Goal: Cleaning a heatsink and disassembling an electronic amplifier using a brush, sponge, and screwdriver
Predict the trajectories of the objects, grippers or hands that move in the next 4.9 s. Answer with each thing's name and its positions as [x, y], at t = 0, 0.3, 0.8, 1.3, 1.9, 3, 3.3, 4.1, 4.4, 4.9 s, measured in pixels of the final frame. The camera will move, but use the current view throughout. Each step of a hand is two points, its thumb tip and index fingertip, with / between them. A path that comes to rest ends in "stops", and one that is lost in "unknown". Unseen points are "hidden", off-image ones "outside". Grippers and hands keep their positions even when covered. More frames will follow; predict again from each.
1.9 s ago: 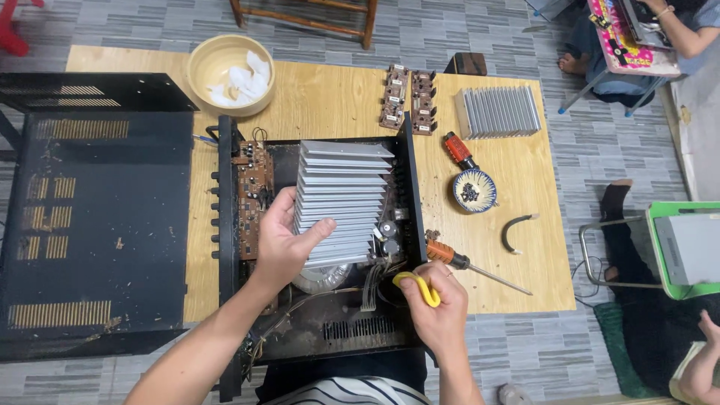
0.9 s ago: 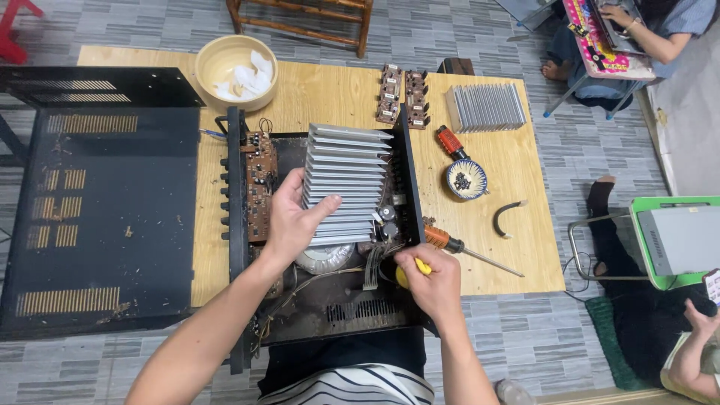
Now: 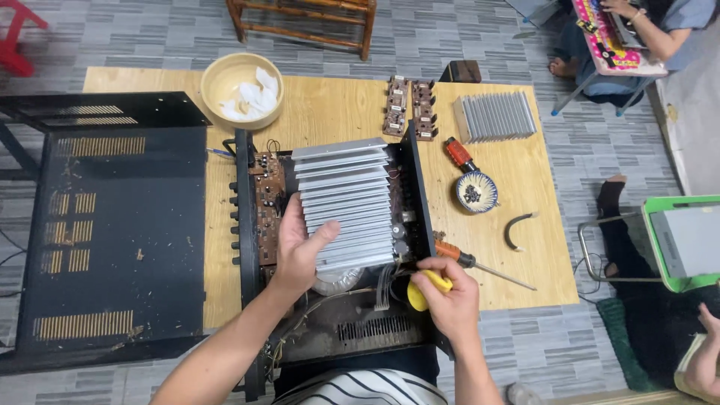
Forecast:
large finned aluminium heatsink: [345, 204] [357, 215] [341, 206] [345, 207] [340, 199] [324, 191] stops
round yellow sponge: [425, 289] [424, 291] [426, 293] [423, 287] [435, 282] [385, 245] [382, 244] [367, 251] [402, 210] [406, 209]
left hand: [337, 223]/[324, 190] [352, 226]/[339, 203] [327, 216]/[318, 204] [326, 199]/[332, 210] [319, 202]/[325, 205] [313, 210]/[285, 223] [319, 215]/[289, 215] [321, 228]/[308, 202] [324, 231]/[317, 206] [315, 224]/[302, 194]
right hand: [417, 275]/[419, 268] [426, 267]/[423, 280] [414, 271]/[423, 272] [413, 269]/[416, 260] [424, 264]/[432, 268] [388, 244]/[397, 237] [382, 242]/[388, 232] [373, 245]/[378, 244] [403, 201]/[411, 202] [406, 202]/[414, 199]

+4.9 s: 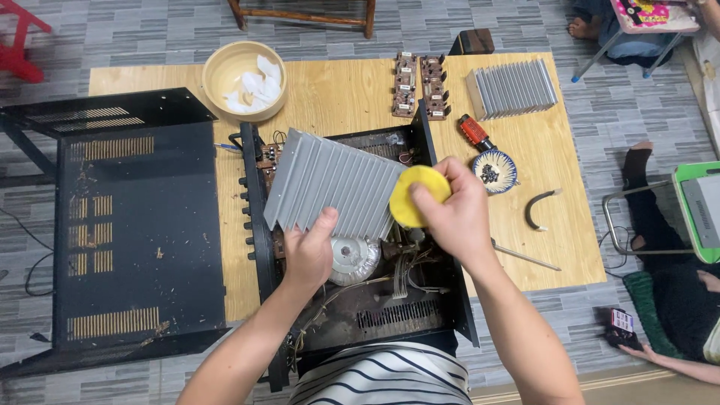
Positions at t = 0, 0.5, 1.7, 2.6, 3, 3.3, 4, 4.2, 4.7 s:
large finned aluminium heatsink: [335, 186] [335, 186] [328, 183] [321, 177] [326, 176] [325, 180] [324, 177] [320, 176] [327, 175]
round yellow sponge: [419, 196] [379, 242] [402, 196] [392, 243] [403, 215] [408, 165] [358, 223] [366, 247] [366, 235]
left hand: [327, 215]/[312, 185] [320, 214]/[318, 193] [315, 207]/[282, 218] [304, 208]/[285, 215] [307, 203]/[303, 207] [315, 210]/[295, 213] [316, 202]/[287, 220] [304, 202]/[295, 205] [306, 194]/[323, 182]
right hand: [418, 188]/[427, 185] [373, 244]/[384, 227] [394, 201]/[410, 170] [392, 257]/[390, 235] [410, 216]/[424, 192] [415, 163]/[438, 141] [360, 237]/[361, 222] [368, 267]/[366, 247] [371, 238]/[367, 225]

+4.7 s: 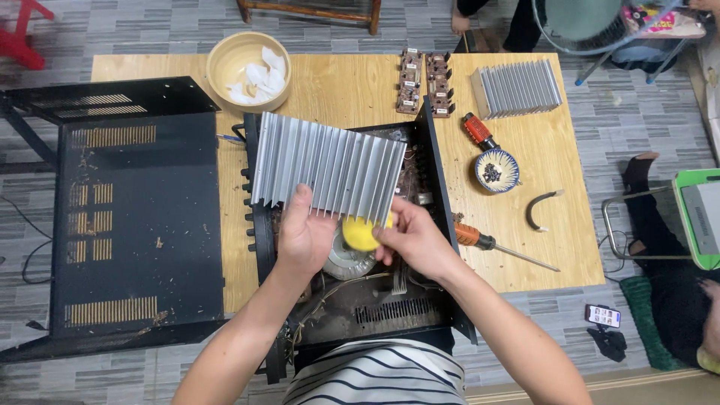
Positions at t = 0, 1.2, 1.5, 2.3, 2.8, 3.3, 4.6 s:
large finned aluminium heatsink: [328, 169] [334, 184] [327, 184] [324, 172] [326, 172] [316, 170] [326, 177]
round yellow sponge: [366, 231] [401, 146] [387, 180] [413, 187] [376, 203] [423, 186] [419, 176]
left hand: [307, 187]/[323, 176] [340, 212]/[323, 177] [342, 212]/[318, 179] [304, 194]/[276, 208] [316, 198]/[281, 212] [280, 163]/[301, 156] [327, 176]/[283, 177]
right hand: [371, 233]/[367, 220] [405, 141]/[404, 117] [385, 188]/[390, 155] [416, 191]/[438, 154] [366, 214]/[374, 176] [435, 207]/[427, 175] [435, 167]/[442, 154]

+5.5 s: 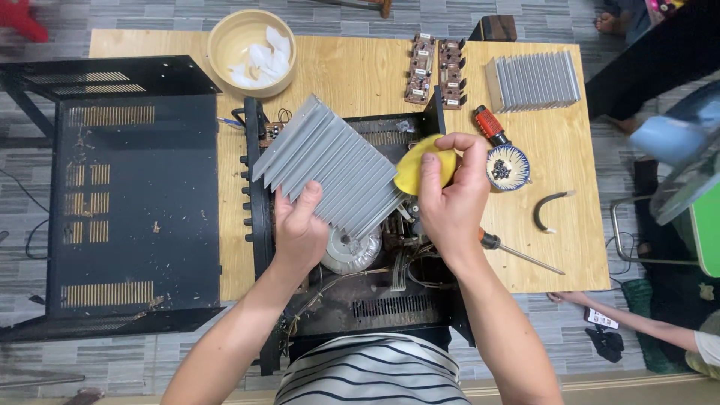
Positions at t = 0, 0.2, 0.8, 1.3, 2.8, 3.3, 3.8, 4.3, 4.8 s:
large finned aluminium heatsink: [330, 168] [326, 167] [323, 162] [320, 161] [350, 223] [321, 207] [379, 220] [527, 154] [563, 107]
round yellow sponge: [424, 165] [405, 178] [367, 205] [389, 251] [377, 173] [349, 303] [409, 230] [526, 200] [524, 159]
left hand: [325, 175]/[287, 163] [323, 179]/[293, 161] [312, 158]/[265, 161] [296, 163]/[290, 161] [317, 144]/[387, 165] [265, 167]/[355, 160] [394, 223]/[377, 131] [547, 151]/[522, 91] [426, 151]/[423, 98]
right hand: [440, 152]/[448, 143] [408, 169]/[418, 151] [362, 221]/[367, 200] [402, 254]/[387, 237] [389, 176]/[373, 140] [378, 310]/[340, 308] [424, 218]/[408, 202] [533, 173]/[520, 155] [564, 124]/[566, 128]

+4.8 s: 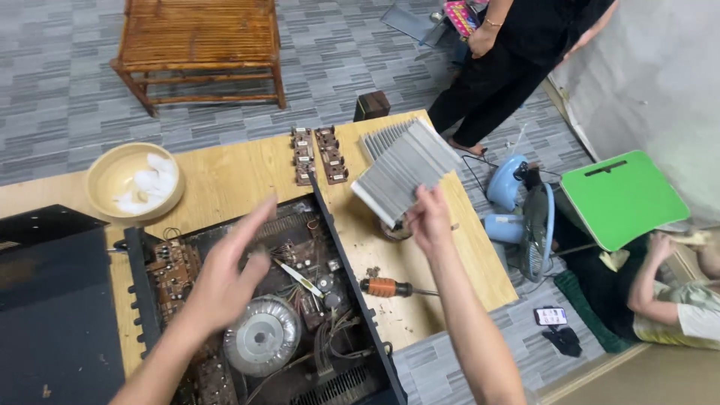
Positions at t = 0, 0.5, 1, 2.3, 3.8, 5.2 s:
large finned aluminium heatsink: [406, 171] [402, 137] [399, 142] [379, 161] stops
round yellow sponge: [392, 219] [394, 193] [396, 173] [423, 197] stops
open black amplifier chassis: [261, 324] [261, 324] [261, 324] [265, 323] [271, 299] [283, 299]
left hand: [269, 255]/[274, 202] [238, 387]/[244, 327] [229, 376]/[237, 328] outside/[126, 392] outside outside
right hand: [417, 180]/[422, 182] [412, 129]/[413, 134] [400, 150]/[404, 162] [347, 325]/[353, 276] [358, 299]/[358, 267] [383, 306]/[388, 285]

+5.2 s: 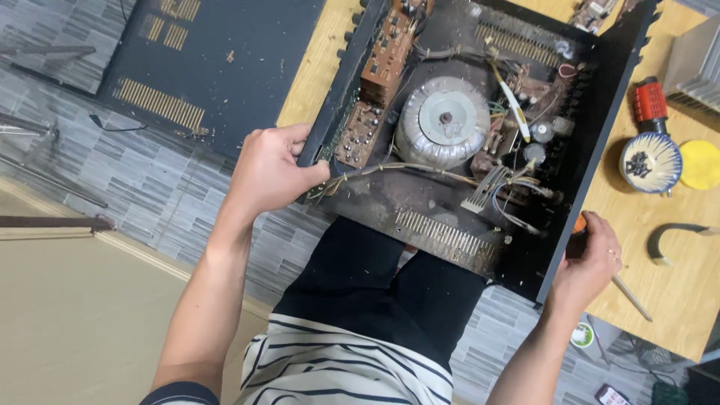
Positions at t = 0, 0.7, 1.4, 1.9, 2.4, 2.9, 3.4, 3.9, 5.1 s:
left hand: [322, 167]/[281, 156] [319, 170]/[282, 157] [311, 205]/[294, 173] [308, 203]/[295, 177] [318, 200]/[294, 178] [320, 210]/[294, 176] [313, 201]/[294, 177] [339, 206]/[289, 171] [318, 219]/[248, 204]

